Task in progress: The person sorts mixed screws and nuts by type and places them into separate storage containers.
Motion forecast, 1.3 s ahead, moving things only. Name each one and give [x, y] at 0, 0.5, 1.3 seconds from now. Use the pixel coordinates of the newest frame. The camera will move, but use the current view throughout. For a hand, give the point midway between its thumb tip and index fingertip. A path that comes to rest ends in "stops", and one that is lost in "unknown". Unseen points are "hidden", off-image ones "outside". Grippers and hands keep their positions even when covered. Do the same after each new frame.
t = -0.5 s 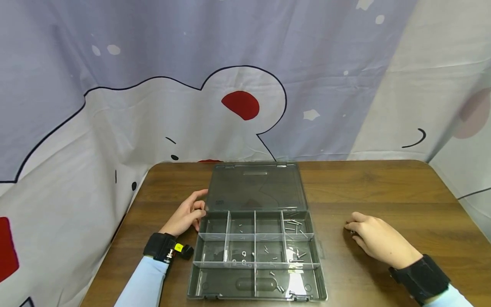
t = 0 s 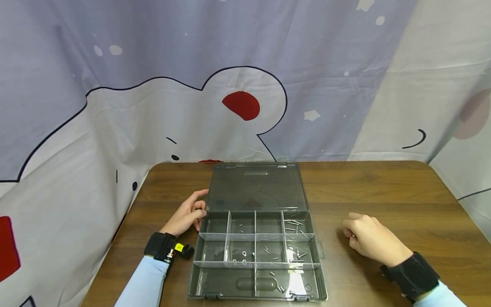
right hand: [347, 233] [301, 219] [234, 245]

